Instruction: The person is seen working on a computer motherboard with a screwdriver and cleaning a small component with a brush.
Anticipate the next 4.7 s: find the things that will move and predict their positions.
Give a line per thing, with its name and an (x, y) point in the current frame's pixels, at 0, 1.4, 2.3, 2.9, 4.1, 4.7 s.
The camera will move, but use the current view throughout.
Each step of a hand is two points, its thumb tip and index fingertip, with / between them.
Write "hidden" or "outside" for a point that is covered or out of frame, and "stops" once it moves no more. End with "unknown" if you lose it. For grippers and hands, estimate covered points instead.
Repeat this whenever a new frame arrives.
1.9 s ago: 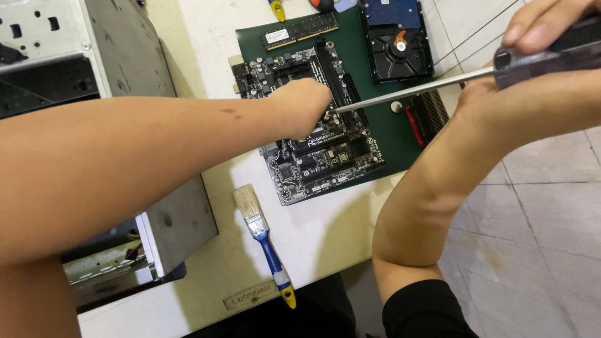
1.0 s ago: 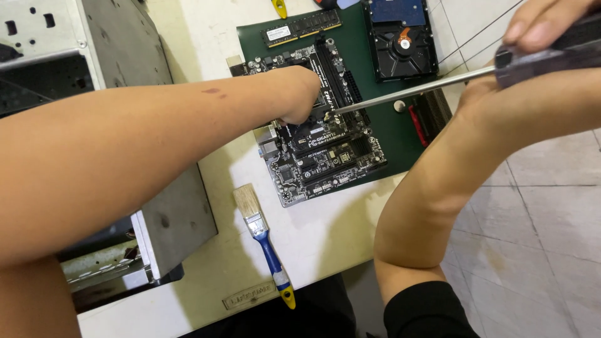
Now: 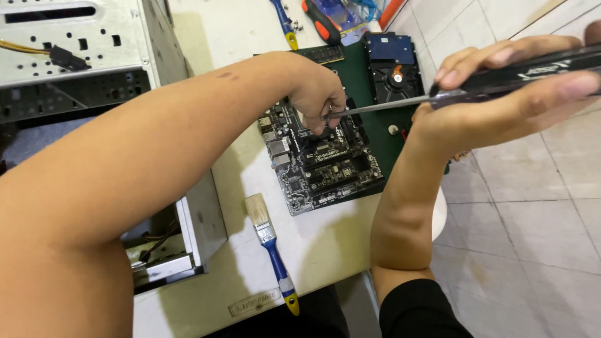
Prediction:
screwdriver with clear black handle: (465, 91) (410, 76) (361, 77) (347, 65) (348, 85) (354, 72)
left hand: (316, 135)/(328, 126) (303, 97)/(322, 108) (326, 105)/(329, 99) (326, 83)/(332, 76) (352, 120)/(360, 77) (354, 112)/(353, 50)
right hand: (587, 84)/(582, 17) (467, 50)/(453, 18) (395, 41)/(398, 25) (381, 48)/outside (368, 54)/outside (390, 58)/outside

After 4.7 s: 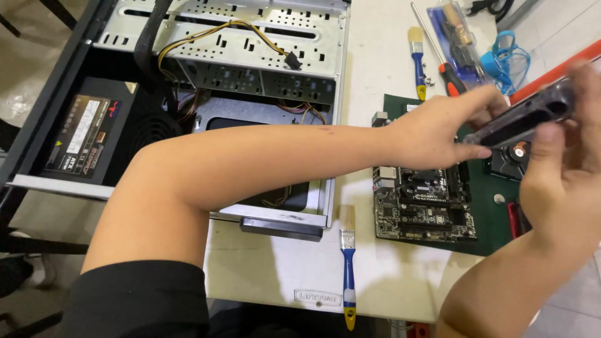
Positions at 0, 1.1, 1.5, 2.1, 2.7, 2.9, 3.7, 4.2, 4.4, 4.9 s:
screwdriver with clear black handle: (507, 127) (495, 150) (502, 142) (517, 127) (527, 148) (510, 136) (538, 150) (532, 139) (537, 140) (525, 144)
left hand: (487, 161)/(510, 110) (495, 162)/(532, 118) (490, 161)/(523, 113) (507, 162)/(534, 106) (501, 186)/(514, 140) (481, 160)/(505, 133) (500, 184)/(506, 147) (516, 179)/(525, 139) (510, 163)/(513, 136) (502, 165)/(511, 136)
right hand: (557, 122)/(582, 77) (524, 135)/(508, 113) (496, 125)/(513, 124) (536, 135)/(563, 92) (491, 140)/(537, 105) (530, 148)/(557, 109) (497, 126)/(563, 119) (539, 123)/(588, 118) (569, 141)/(598, 107) (580, 147)/(586, 102)

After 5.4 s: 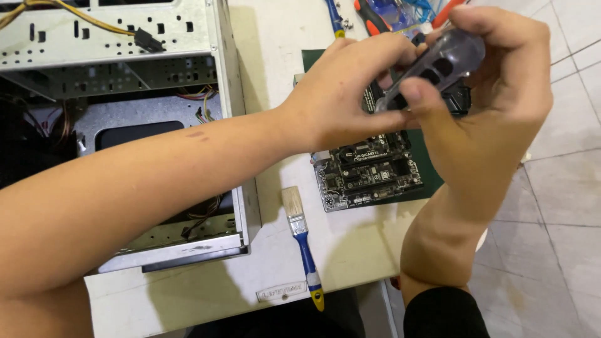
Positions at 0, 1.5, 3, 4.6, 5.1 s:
screwdriver with clear black handle: (423, 77) (404, 136) (451, 18) hidden hidden
left hand: (421, 112)/(409, 80) (110, 285)/(100, 287) (137, 266)/(130, 270) (137, 267)/(126, 274) unknown
right hand: (414, 94)/(467, 20) (409, 173)/(396, 154) (484, 1)/outside unknown

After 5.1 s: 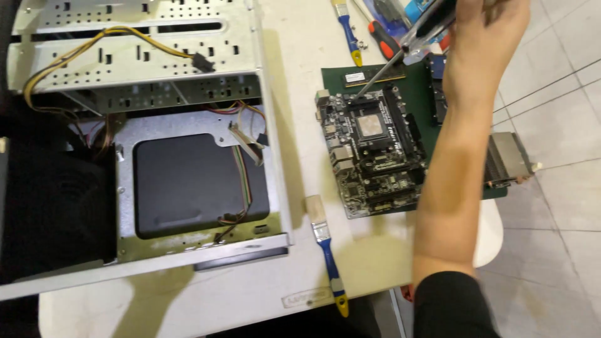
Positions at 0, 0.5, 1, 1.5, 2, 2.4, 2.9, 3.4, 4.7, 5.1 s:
screwdriver with clear black handle: hidden hidden (421, 23) (414, 10) (416, 17) (414, 21) (415, 20) (413, 25) (420, 29) (414, 29)

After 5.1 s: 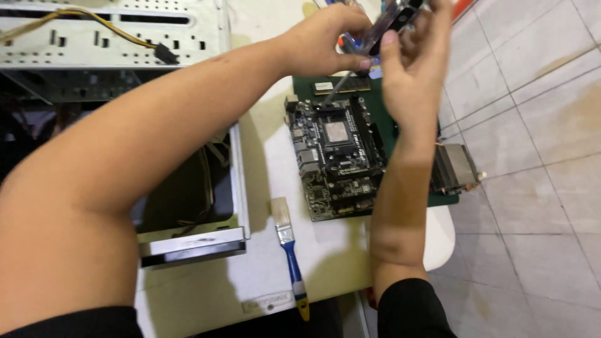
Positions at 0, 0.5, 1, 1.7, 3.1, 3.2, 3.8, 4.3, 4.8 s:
screwdriver with clear black handle: (374, 42) (389, 38) (390, 46) (384, 43) (376, 36) (375, 36) (369, 35) (370, 38) (366, 45)
left hand: (369, 68)/(366, 47) (380, 62)/(366, 42) (364, 64)/(376, 44) (364, 67)/(366, 48) (371, 42)/(380, 26) (368, 43)/(382, 27) (362, 45)/(380, 26) (363, 48)/(380, 27) (360, 60)/(373, 43)
right hand: (382, 31)/outside (388, 25)/outside (394, 23)/outside (383, 28)/outside (401, 15)/outside (402, 23)/outside (395, 15)/outside (391, 21)/outside (388, 12)/outside

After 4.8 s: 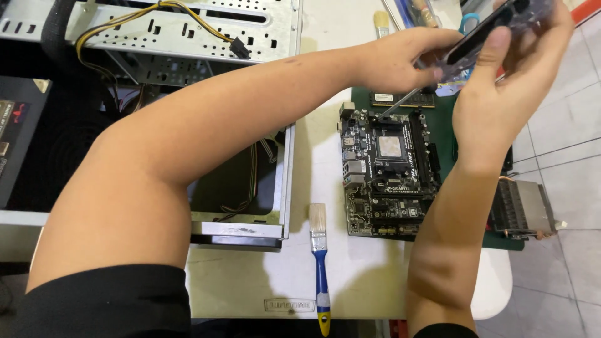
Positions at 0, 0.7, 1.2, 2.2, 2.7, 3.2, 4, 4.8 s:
screwdriver with clear black handle: (458, 61) (483, 60) (545, 59) (487, 71) (491, 71) (482, 73) (487, 73) (469, 70)
left hand: (445, 77)/(464, 60) (391, 89)/(423, 79) (377, 106)/(386, 90) (372, 84)/(393, 83) (367, 82)/(392, 85) (375, 85)/(392, 89) stops
right hand: (498, 27)/outside (511, 28)/outside outside (523, 33)/(572, 11) (531, 35)/(531, 38) (515, 38)/(516, 29) (532, 40)/(522, 47) (504, 44)/(485, 57)

